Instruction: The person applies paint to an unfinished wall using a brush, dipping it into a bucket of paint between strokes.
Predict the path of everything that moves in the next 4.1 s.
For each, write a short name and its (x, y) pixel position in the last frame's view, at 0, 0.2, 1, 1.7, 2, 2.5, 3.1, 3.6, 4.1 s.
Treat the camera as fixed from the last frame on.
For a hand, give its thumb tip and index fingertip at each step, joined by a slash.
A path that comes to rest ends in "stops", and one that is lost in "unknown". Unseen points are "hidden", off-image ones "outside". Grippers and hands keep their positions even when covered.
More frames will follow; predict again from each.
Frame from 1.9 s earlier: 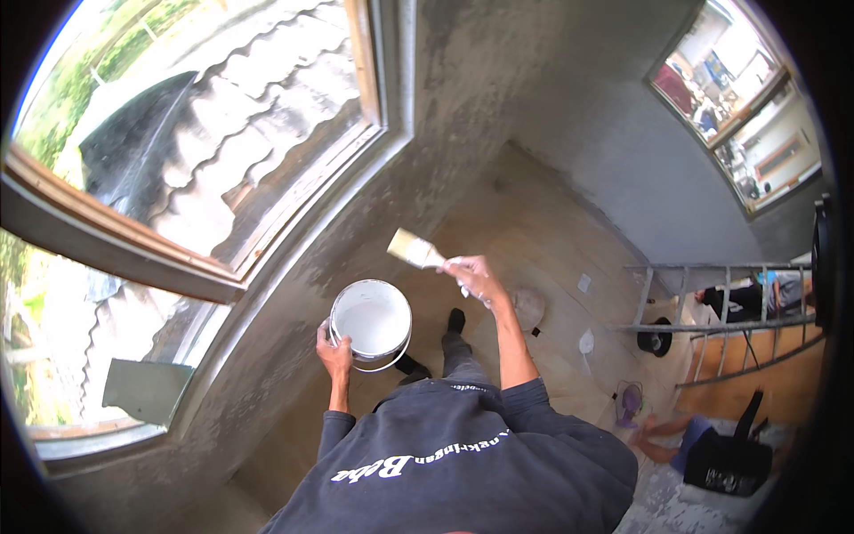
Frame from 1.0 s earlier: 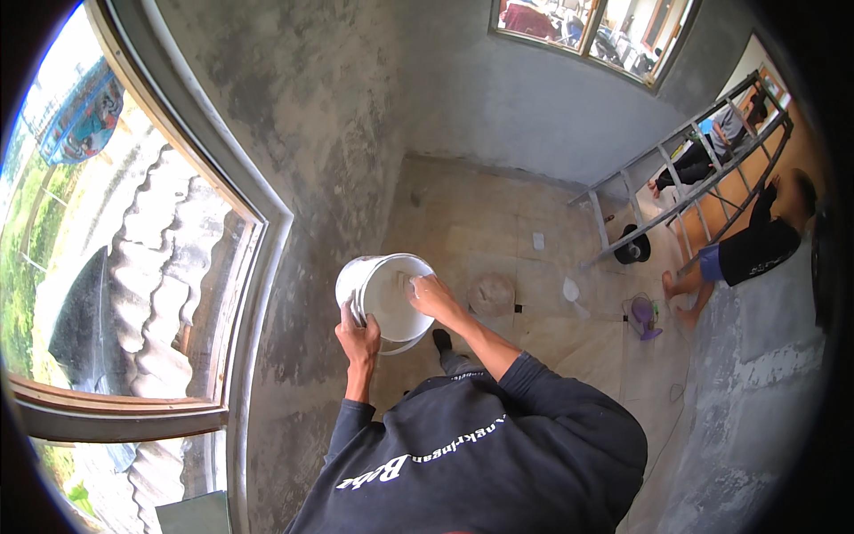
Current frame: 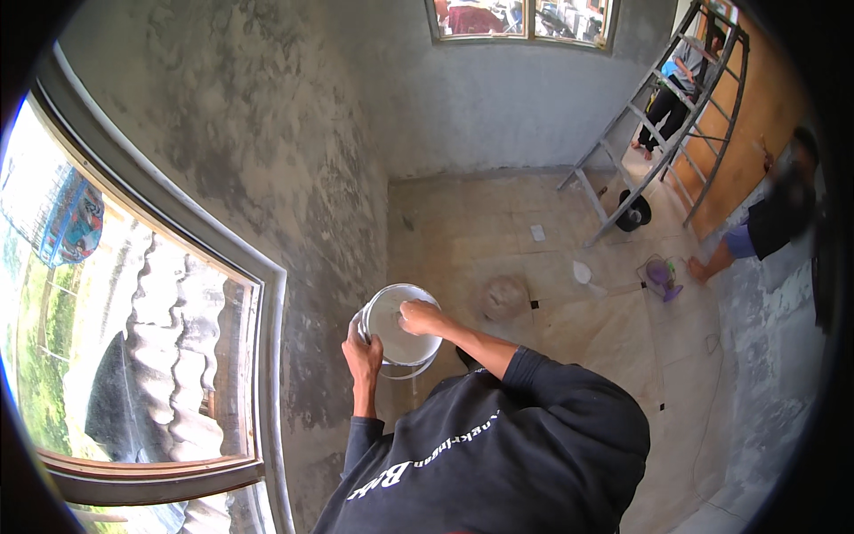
white paint bucket: (400, 326) (407, 325) (393, 344) (356, 379) (363, 393) (382, 386) (390, 391) (391, 402) (394, 424)
wooden-handled paintbrush: (399, 316) (399, 319) (380, 346) (348, 309) (339, 309) (365, 315) (360, 318) (342, 312) (373, 319)
left hand: (371, 334)/(361, 314) (377, 330)/(369, 308) (368, 361)/(357, 342) (343, 410)/(324, 399) (351, 421)/(331, 413) (375, 414)/(355, 410) (382, 418)/(361, 414) (379, 427)/(361, 421) (383, 447)/(364, 441)
right hand: (406, 321)/(410, 318) (406, 321)/(410, 318) (387, 345)/(393, 344) (373, 305)/(365, 311) (353, 307)/(351, 310) (370, 312)/(372, 310) (360, 318)/(366, 319) (360, 312)/(361, 317) (372, 318)/(376, 317)

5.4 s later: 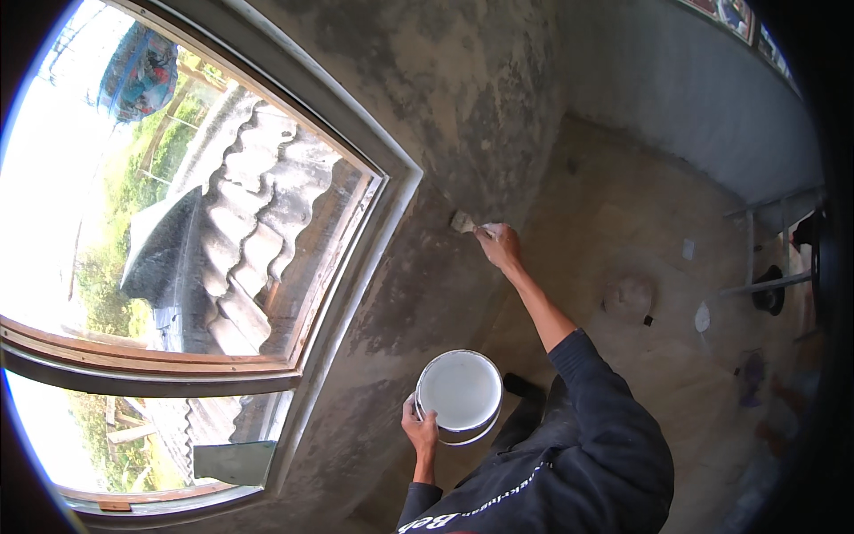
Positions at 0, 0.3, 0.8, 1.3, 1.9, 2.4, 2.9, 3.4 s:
white paint bucket: (459, 391) (461, 389) (457, 400) (455, 388) (437, 403) (424, 417) (431, 403) (440, 395)
wooden-handled paintbrush: (468, 226) (429, 248) (500, 282) (443, 245) (441, 313) (471, 215) (447, 311) (483, 221)
left hand: (432, 411)/(420, 393) (433, 406)/(421, 389) (430, 417)/(420, 400) (428, 408)/(415, 392) (417, 427)/(401, 415) (410, 442)/(393, 432) (415, 428)/(398, 416) (422, 419)/(404, 408)
right hand: (476, 229)/(482, 231) (459, 254)/(461, 255) (496, 278)/(501, 280) (454, 255)/(459, 264) (463, 318)/(464, 318) (481, 233)/(486, 227) (464, 324)/(466, 313) (495, 226)/(495, 228)

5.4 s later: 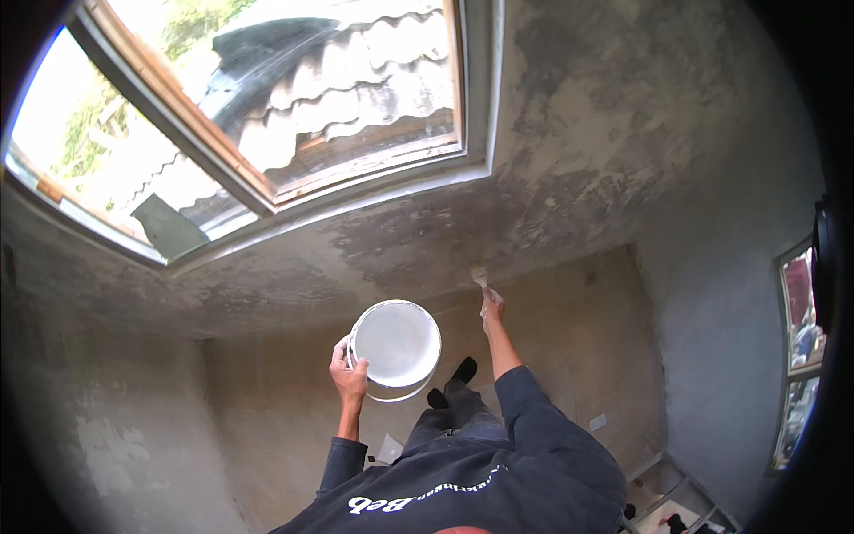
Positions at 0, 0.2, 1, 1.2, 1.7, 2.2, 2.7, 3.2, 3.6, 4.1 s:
white paint bucket: (395, 344) (388, 363) (446, 344) (441, 334) (442, 321) (453, 328) (458, 331) (460, 329) (456, 333) (450, 330)
wooden-handled paintbrush: (482, 282) (469, 295) (475, 237) (483, 266) (481, 247) (485, 274) (477, 248) (470, 273) (474, 274) (465, 235)
left hand: (364, 361)/(355, 339) (363, 383)/(349, 363) (425, 367)/(410, 354) (421, 354)/(408, 343) (424, 338)/(411, 326) (433, 339)/(426, 329) (438, 336)/(433, 325) (440, 335)/(435, 324) (434, 342)/(428, 330) (431, 339)/(421, 328)
right hand: (485, 284)/(484, 286) (480, 305)/(476, 307) (480, 258)/(476, 260) (484, 280)/(479, 287) (487, 261)/(481, 267) (489, 285)/(486, 287) (483, 266)/(478, 275) (476, 285)/(476, 290) (473, 277)/(472, 283) (472, 244)/(470, 251)

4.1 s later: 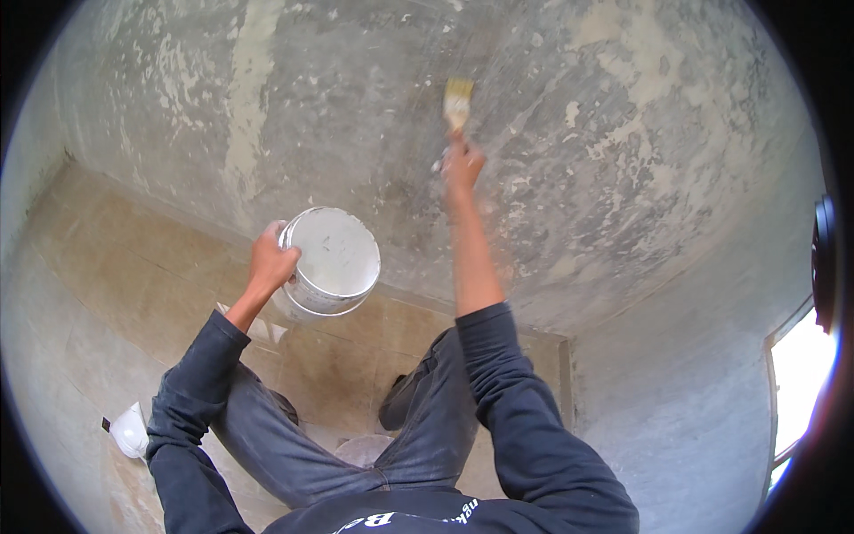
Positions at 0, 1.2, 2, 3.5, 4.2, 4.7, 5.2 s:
white paint bucket: (328, 260) (323, 253) (315, 263) (318, 269) (315, 273) (317, 276) (323, 276)
wooden-handled paintbrush: (458, 111) (440, 119) (377, 281) (413, 240) (388, 296) (435, 189) (394, 257)
left hand: (291, 249)/(288, 227) (292, 247)/(282, 230) (287, 251)/(276, 234) (290, 256)/(279, 238) (287, 259)/(278, 240) (292, 261)/(284, 246) (298, 258)/(291, 244)
right hand: (457, 130)/(444, 146) (433, 142)/(422, 139) (379, 278)/(377, 281) (412, 243)/(402, 252) (387, 297)/(380, 305) (430, 219)/(417, 219) (394, 271)/(383, 277)

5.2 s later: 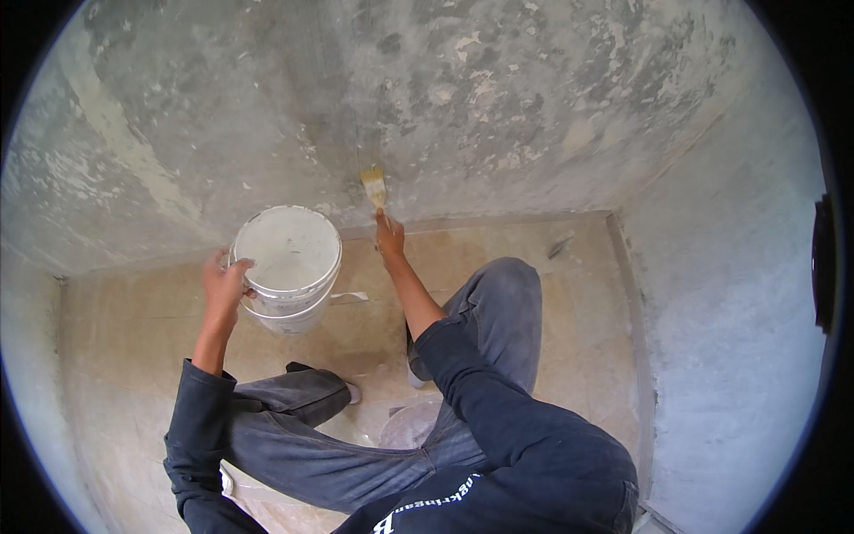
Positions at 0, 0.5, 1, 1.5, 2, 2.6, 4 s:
white paint bucket: (287, 263) (287, 266) (296, 255) (286, 263) (299, 257) (310, 257) (362, 256)
wooden-handled paintbrush: (376, 192) (397, 213) (402, 123) (397, 234) (443, 95) (413, 232) (350, 258)
left hand: (248, 262)/(240, 248) (263, 256)/(253, 240) (258, 255)/(251, 239) (256, 258)/(248, 243) (262, 256)/(255, 241) (273, 252)/(266, 234) (329, 230)/(344, 196)
right hand: (381, 208)/(375, 218) (411, 214)/(408, 226) (409, 150)/(396, 165) (406, 238)/(406, 246) (438, 137)/(422, 147) (414, 237)/(406, 248) (356, 269)/(362, 271)

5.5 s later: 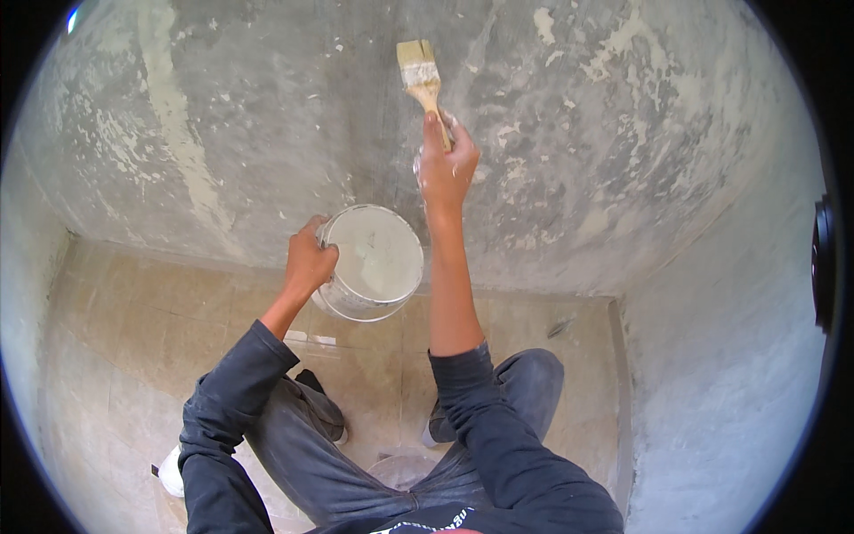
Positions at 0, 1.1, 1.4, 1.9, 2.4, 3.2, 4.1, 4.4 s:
white paint bucket: (368, 259) (339, 276) (343, 275) (340, 275) (334, 273) (327, 273) (350, 285) (345, 289)
wooden-handled paintbrush: (423, 83) (457, 121) (521, 23) (427, 236) (417, 190) (402, 190) (501, 186) (447, 229)
left hand: (327, 247)/(328, 221) (308, 253)/(312, 228) (309, 252)/(314, 228) (307, 254)/(313, 230) (300, 252)/(303, 229) (295, 254)/(296, 230) (314, 263)/(319, 243) (313, 270)/(315, 247)
right hand: (430, 121)/(424, 128) (478, 129)/(473, 143) (525, 48)/(515, 60) (436, 249)/(434, 261) (430, 190)/(428, 203) (407, 212)/(403, 222) (509, 206)/(500, 212) (450, 253)/(441, 269)

